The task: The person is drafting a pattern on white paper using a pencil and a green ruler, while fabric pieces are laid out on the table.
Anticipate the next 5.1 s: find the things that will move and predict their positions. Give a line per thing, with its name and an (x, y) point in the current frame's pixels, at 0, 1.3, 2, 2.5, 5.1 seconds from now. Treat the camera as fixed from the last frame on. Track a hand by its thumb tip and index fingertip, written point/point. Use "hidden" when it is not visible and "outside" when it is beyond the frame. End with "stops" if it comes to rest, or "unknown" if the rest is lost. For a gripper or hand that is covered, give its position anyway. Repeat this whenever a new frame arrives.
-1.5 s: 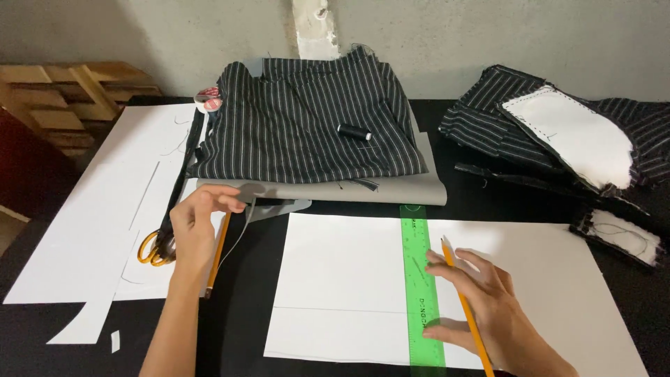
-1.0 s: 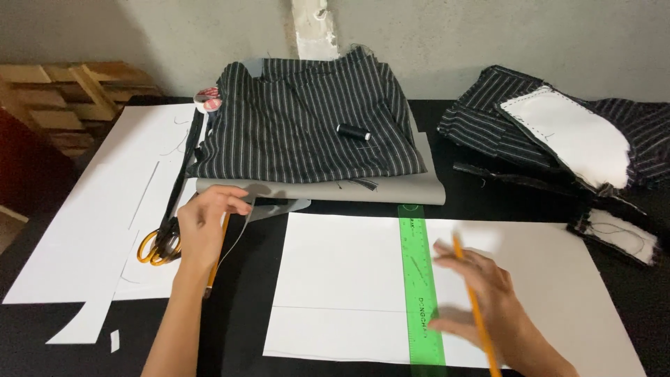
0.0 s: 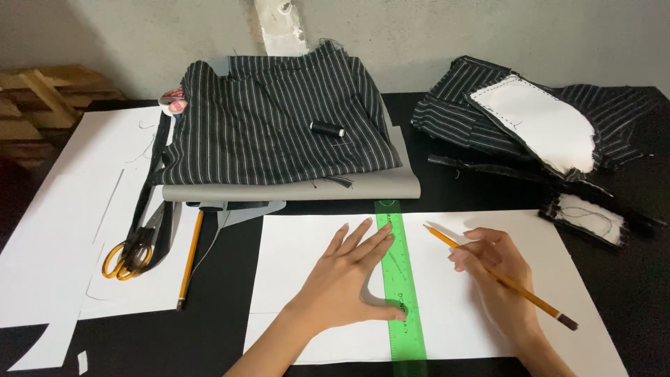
green plastic ruler: (399, 283) (399, 285) (399, 286) (398, 285) (88, 265)
yellow pencil: (498, 276) (442, 265) (482, 326) (506, 348) hidden
left hand: (404, 319)/(392, 236) (402, 321)/(391, 234) (402, 321)/(390, 237) (403, 320)/(390, 237) (93, 251)/(95, 224)
right hand: (461, 254)/(464, 243) (431, 261)/(410, 228) (459, 311)/(437, 299) (486, 330)/(453, 320) unknown

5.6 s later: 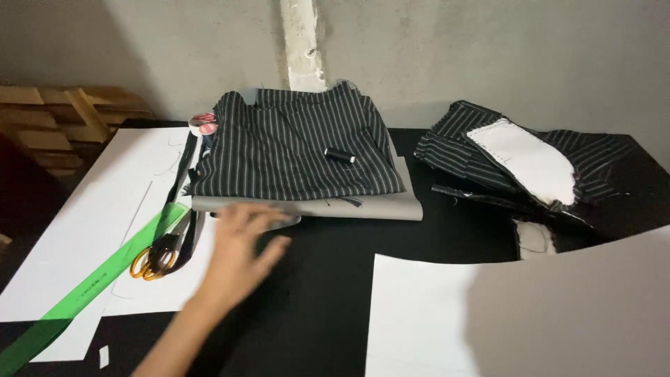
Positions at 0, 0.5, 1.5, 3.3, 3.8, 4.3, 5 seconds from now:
green plastic ruler: (96, 283) (96, 283) (96, 283) (96, 283) (104, 283) (117, 283) (131, 270)
yellow pencil: hidden hidden (512, 262) (515, 290) (502, 299) (497, 300) (518, 320)
L-shaped white paper sheet: hidden (464, 195) (387, 231) (389, 230) (389, 230) (388, 229) (404, 253)
left hand: (286, 241)/(287, 219) (386, 232)/(389, 230) (355, 291)/(348, 229) unknown

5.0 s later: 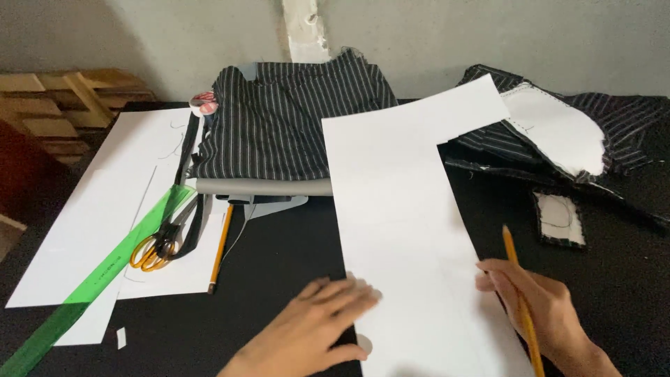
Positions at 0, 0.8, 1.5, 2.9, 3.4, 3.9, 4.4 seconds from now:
yellow pencil: (523, 304) (461, 251) (479, 243) (487, 226) (426, 272) (421, 274) (422, 276)
left hand: (367, 353)/(379, 301) (365, 315)/(345, 214) stops
right hand: (497, 279)/(481, 272) (433, 236)/(424, 235) (449, 228)/(457, 242) (453, 229)/(458, 225) (399, 259)/(420, 277) (394, 264)/(414, 280) (394, 266)/(416, 281)

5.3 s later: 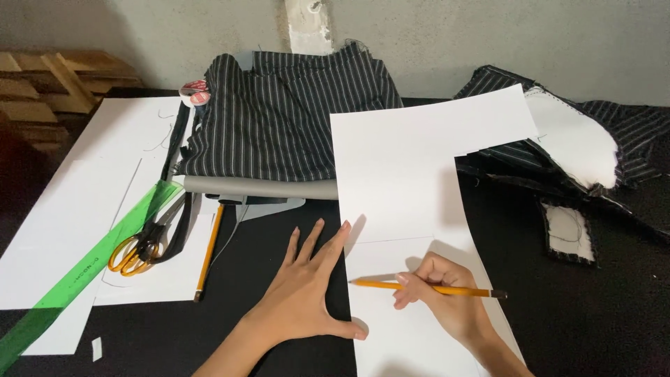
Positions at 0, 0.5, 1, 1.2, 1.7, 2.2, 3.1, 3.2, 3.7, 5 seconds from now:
yellow pencil: (427, 288) (429, 292) (428, 291) (430, 285) (435, 286) (445, 289) (440, 288) (440, 287) (428, 297) (459, 242)
right hand: (401, 276)/(417, 293) (399, 281)/(418, 296) (398, 281)/(417, 296) (402, 275)/(416, 287) (402, 276)/(414, 287) (414, 269)/(420, 282) (408, 272)/(417, 283) (406, 272)/(416, 282) (395, 290)/(408, 301) (405, 233)/(420, 243)

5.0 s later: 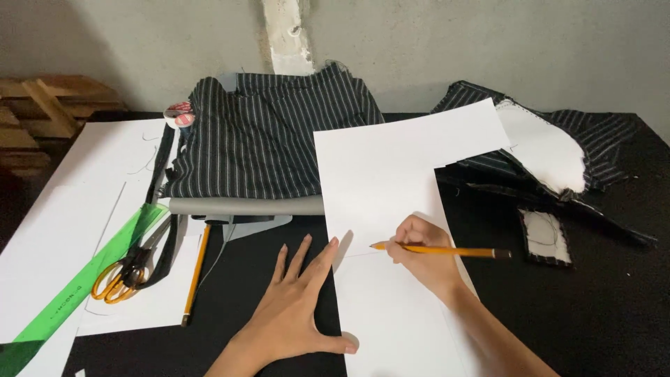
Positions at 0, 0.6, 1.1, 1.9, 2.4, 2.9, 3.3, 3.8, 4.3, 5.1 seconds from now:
yellow pencil: (441, 250) (408, 267) (424, 260) (452, 243) (446, 239) (446, 237) (444, 236) (456, 234) (451, 234) (460, 234)
right hand: (389, 244)/(404, 253) (353, 267)/(379, 279) (371, 248)/(388, 267) (407, 236)/(427, 252) (400, 234)/(423, 249) (398, 234)/(424, 251) (397, 231)/(422, 250) (411, 234)/(430, 245) (398, 226)/(425, 246) (416, 233)/(437, 244)

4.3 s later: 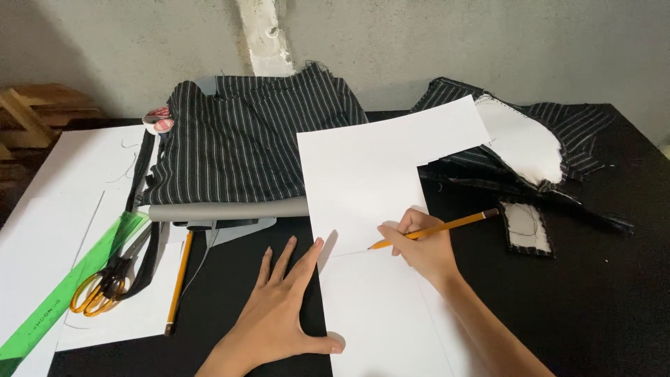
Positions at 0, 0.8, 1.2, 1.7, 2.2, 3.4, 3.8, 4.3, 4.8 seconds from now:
yellow pencil: (433, 230) (443, 230) (439, 232) (426, 223) (430, 216) (436, 208) (432, 216) (438, 211) (444, 210)
right hand: (381, 225)/(408, 244) (400, 231)/(421, 241) (378, 228)/(398, 249) (373, 227)/(398, 247) (383, 226)/(408, 246) (392, 226)/(419, 239) (380, 225)/(404, 249) (393, 226)/(420, 242) (406, 231)/(435, 240)

